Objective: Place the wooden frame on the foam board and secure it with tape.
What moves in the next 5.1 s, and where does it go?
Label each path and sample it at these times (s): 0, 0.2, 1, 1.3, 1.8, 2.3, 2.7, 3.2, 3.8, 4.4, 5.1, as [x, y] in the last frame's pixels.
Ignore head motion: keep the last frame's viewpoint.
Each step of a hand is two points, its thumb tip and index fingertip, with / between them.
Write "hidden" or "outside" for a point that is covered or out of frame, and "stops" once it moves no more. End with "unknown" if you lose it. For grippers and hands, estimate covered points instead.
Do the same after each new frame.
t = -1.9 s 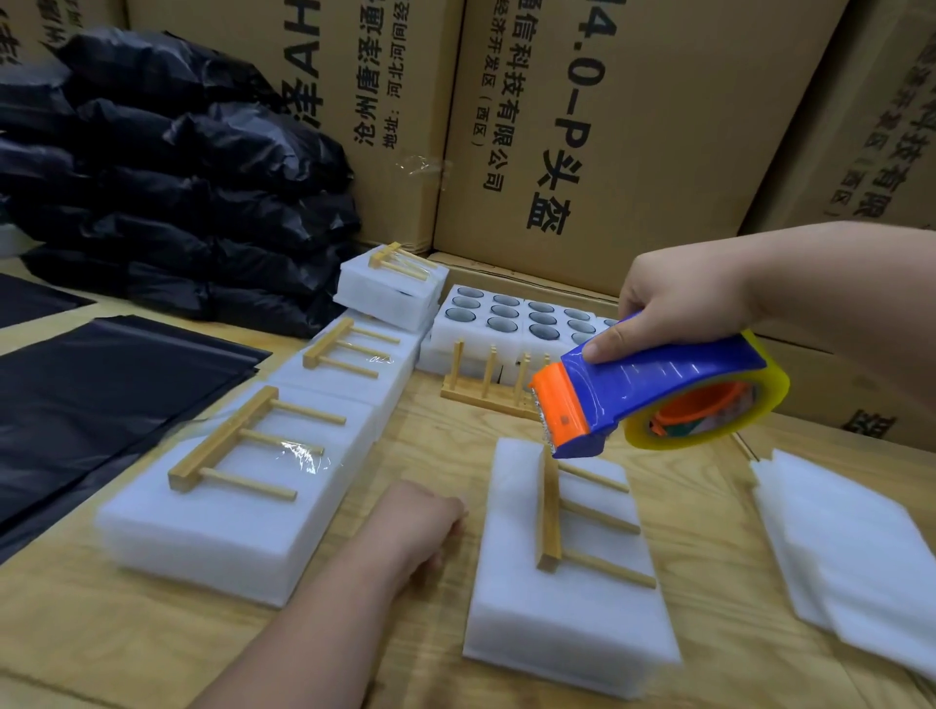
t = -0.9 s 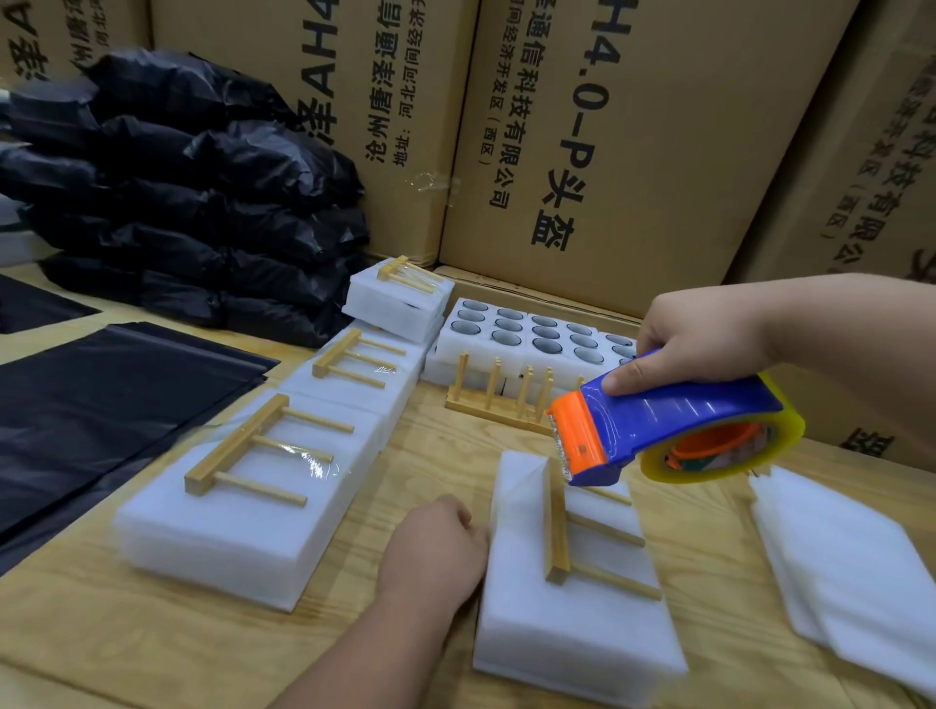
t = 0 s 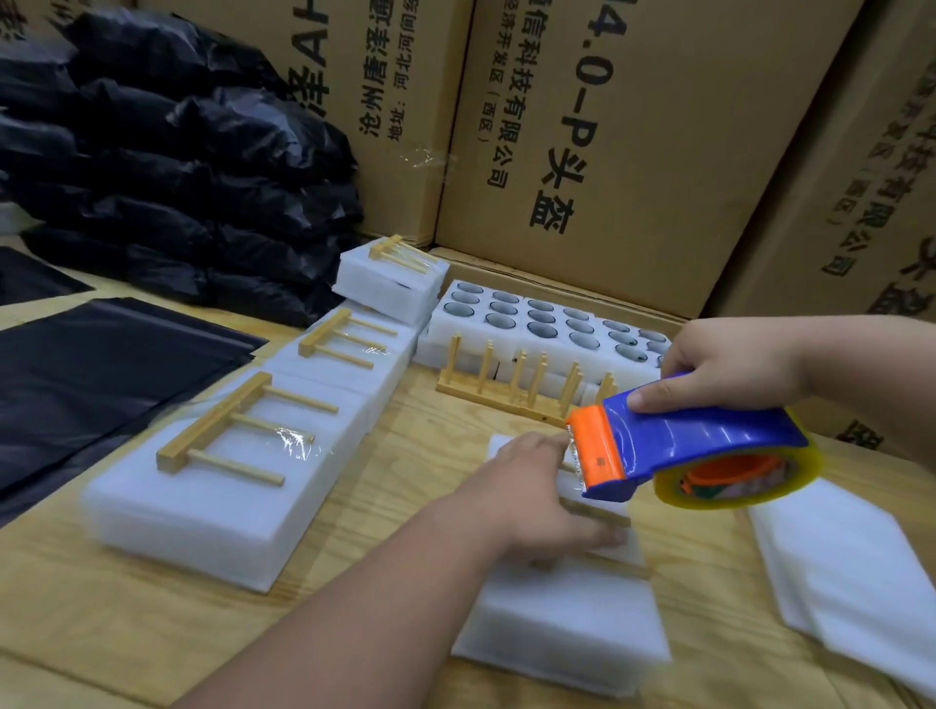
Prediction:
blue and orange tape dispenser: [692, 450] [696, 462] [805, 526] [801, 531] [859, 561] [806, 565] [735, 542] [691, 558] [713, 547] [721, 533] [703, 536]
left hand: [621, 534]/[591, 463] [648, 549]/[605, 450] [635, 564]/[575, 451] [683, 592]/[619, 446] [658, 590]/[639, 473] [664, 591]/[637, 475] [675, 590]/[637, 478] [676, 591]/[631, 549] [685, 587]/[633, 496] [684, 567]/[622, 470] [671, 574]/[624, 462]
right hand: [626, 395]/[688, 416] [628, 409]/[687, 428] [756, 457]/[787, 501] [743, 472]/[795, 512] [809, 500]/[823, 532] [703, 515]/[769, 527] [613, 457]/[655, 479] [560, 457]/[608, 479] [573, 449]/[618, 478] [642, 439]/[642, 449] [640, 454]/[641, 467]

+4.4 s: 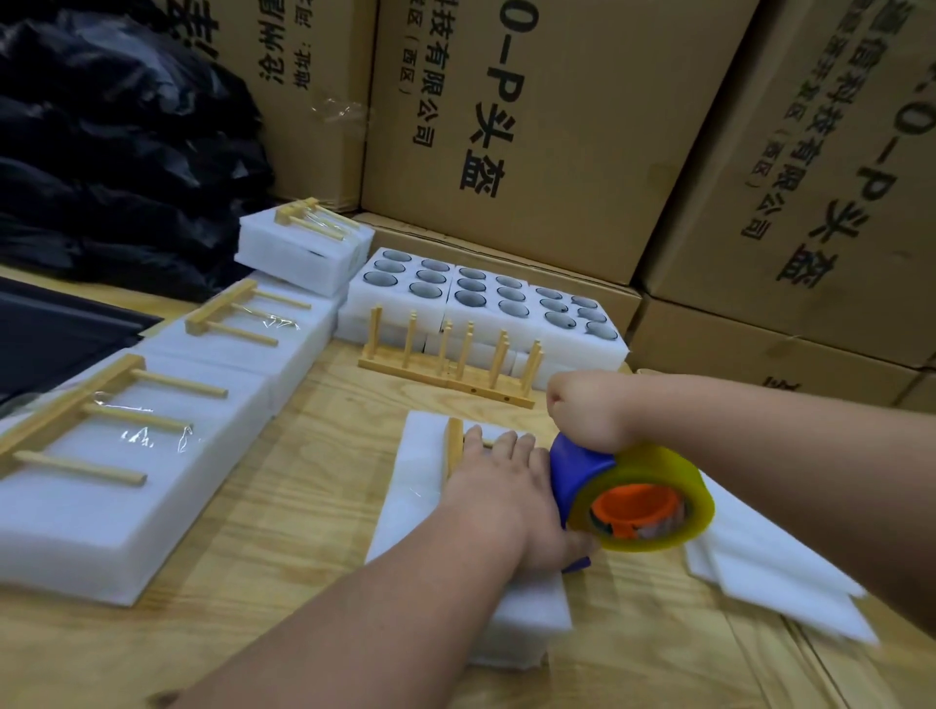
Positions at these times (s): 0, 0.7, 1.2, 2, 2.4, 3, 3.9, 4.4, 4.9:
blue and orange tape dispenser: [626, 497] [606, 501] [614, 486] [591, 465] [608, 468] stops
white foam package with wooden frame: [468, 537] [468, 537] [468, 537] [468, 537] [468, 537] [468, 537] [468, 537] [468, 537] [468, 510]
left hand: [594, 532]/[541, 439] [581, 540]/[541, 431] [575, 526]/[541, 434] [591, 561]/[546, 432] [596, 570]/[545, 435] [589, 572]/[549, 435] [585, 572]/[560, 444] [517, 414]/[506, 348] unknown
right hand: [558, 407]/[560, 416] [554, 422]/[557, 435] [542, 439]/[566, 405] [595, 428]/[595, 430] [598, 435]/[564, 444] [567, 418]/[489, 455] [557, 480]/[544, 507] [540, 501]/[540, 509] unknown

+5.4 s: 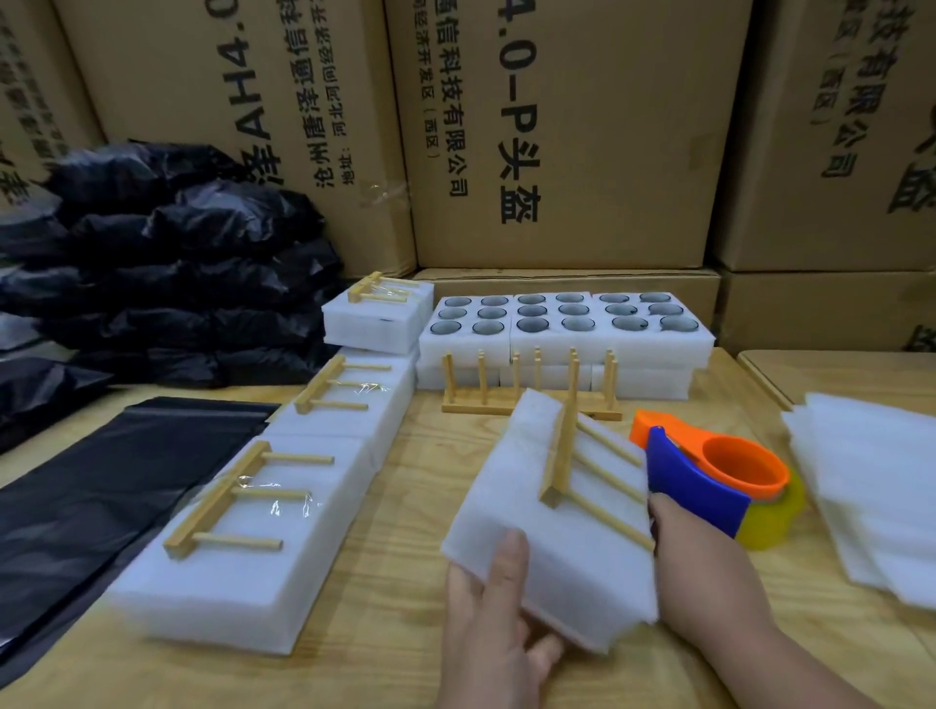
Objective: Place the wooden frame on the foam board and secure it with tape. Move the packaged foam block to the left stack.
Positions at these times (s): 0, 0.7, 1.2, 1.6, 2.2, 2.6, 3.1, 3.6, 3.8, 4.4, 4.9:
white foam package with wooden frame: [556, 512] [374, 373] [330, 358] [335, 349] [334, 356] [331, 366] stops
left hand: [517, 549]/[498, 508] [334, 389]/[344, 411] [310, 345]/[296, 382] [315, 337]/[304, 373] [310, 347]/[299, 372] [319, 315]/[248, 292] [563, 553]/[541, 487] [570, 549]/[547, 483] [570, 545]/[548, 481] stops
right hand: [614, 538]/[636, 529] [621, 519]/[634, 528] [606, 511]/[620, 518] [603, 512]/[620, 517] [605, 516]/[622, 519] [614, 519]/[632, 527] [617, 524]/[636, 533] [605, 543]/[617, 550] [608, 557]/[618, 564] [649, 325]/[643, 326] [653, 348]/[633, 326]

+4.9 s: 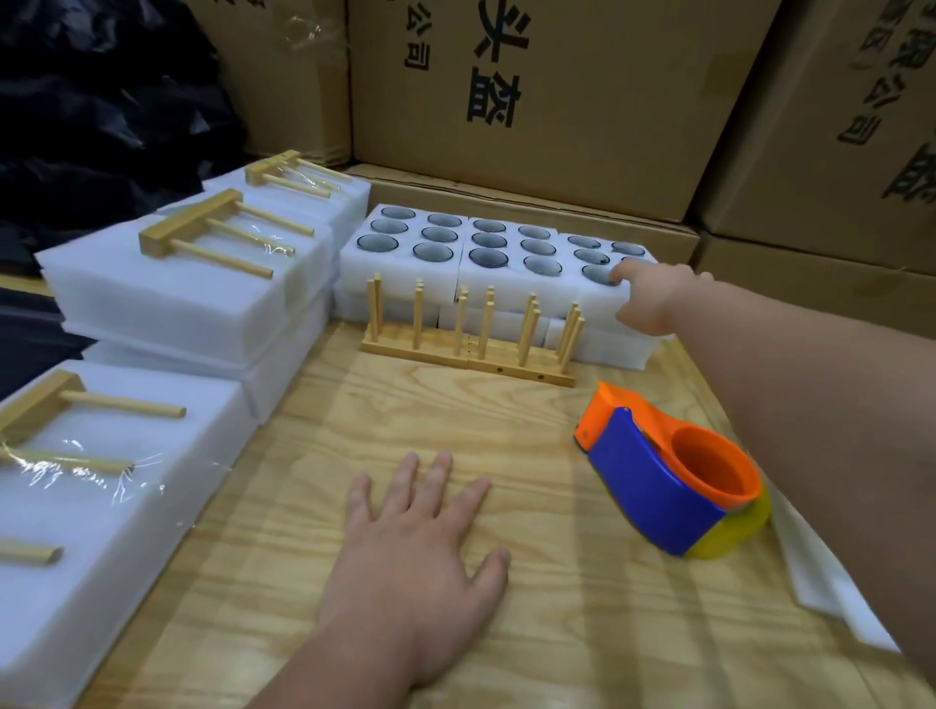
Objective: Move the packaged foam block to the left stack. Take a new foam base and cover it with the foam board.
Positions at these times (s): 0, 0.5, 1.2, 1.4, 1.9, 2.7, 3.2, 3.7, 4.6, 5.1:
foam base with six glass cups: [610, 278] [623, 262] [592, 301] [504, 463] [470, 539] [478, 531] [478, 566] [471, 566] [486, 571] [486, 571]
thin white foam board: [908, 505] [908, 505] [908, 505] [908, 505] [908, 505] [908, 505] [908, 505] [908, 505] [908, 505] [869, 470]
left hand: [506, 551]/[487, 454] [505, 549]/[486, 454] [467, 504]/[452, 408] [378, 464]/[360, 395] [395, 474]/[399, 428] [370, 479]/[391, 487] [363, 484]/[403, 481] [363, 496]/[398, 483] unknown
right hand: [625, 308]/[605, 279] [635, 281]/[629, 262] [648, 351]/[628, 284] [547, 515]/[523, 435] [466, 518]/[474, 482] [448, 534]/[460, 440] [455, 574]/[476, 459] [376, 508]/[421, 427] [824, 491]/[790, 481] [834, 476]/[905, 488]

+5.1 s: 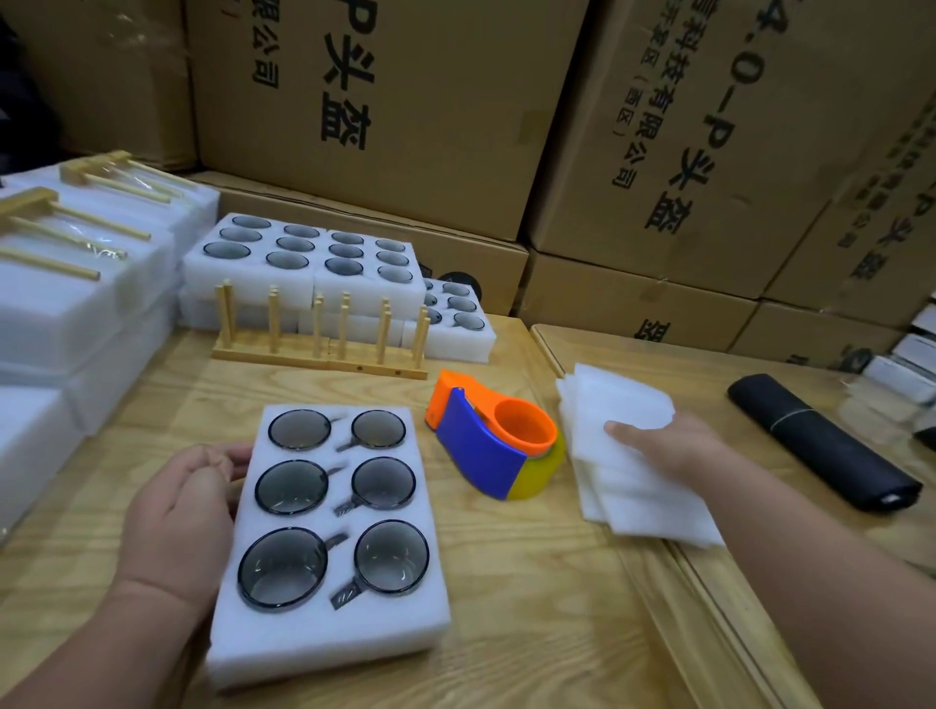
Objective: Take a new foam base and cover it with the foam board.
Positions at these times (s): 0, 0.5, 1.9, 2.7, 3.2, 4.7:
thin white foam board: [626, 418] [630, 407] [359, 524] [354, 514] [356, 512] [341, 519]
left hand: [226, 495]/[251, 475] [229, 487]/[261, 471] [234, 478]/[248, 478] [247, 481]/[258, 466] [249, 477]/[272, 439] [229, 427]/[249, 424]
right hand: [604, 424]/[651, 429] [619, 414]/[684, 376] [402, 473]/[410, 460] [394, 472]/[392, 429] [413, 450]/[410, 407] [420, 416]/[410, 399]

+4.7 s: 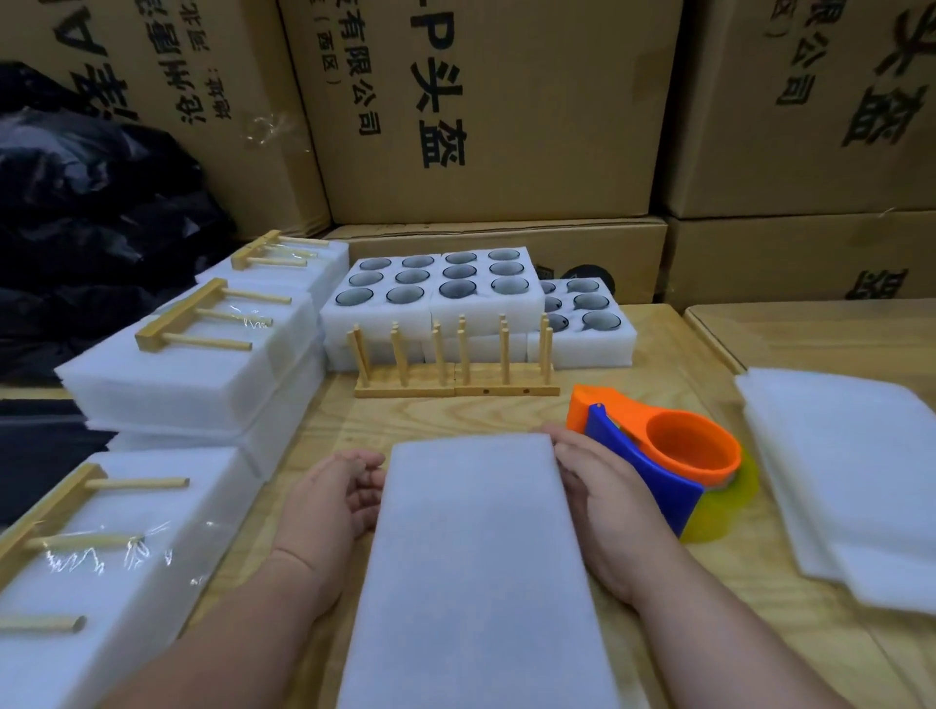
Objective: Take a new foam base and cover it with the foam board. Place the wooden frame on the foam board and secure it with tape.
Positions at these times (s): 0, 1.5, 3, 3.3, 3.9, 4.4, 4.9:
blue and orange tape dispenser: [661, 456] [661, 456] [661, 456] [661, 456] [661, 456] [661, 456] [640, 450]
wooden frame with three pegs: [405, 374] [418, 353] [441, 539] stops
left hand: [366, 469]/[382, 466] [422, 312]/[436, 321] [406, 438]/[399, 392] [410, 515]/[441, 479] [393, 502]/[424, 446] [344, 480]/[378, 451] [319, 438]/[355, 419]
right hand: [550, 448]/[538, 426] [562, 438]/[542, 422] [542, 457]/[536, 423] [550, 447]/[533, 413] [546, 442]/[537, 416] [550, 430]/[536, 403] [610, 461]/[658, 469]

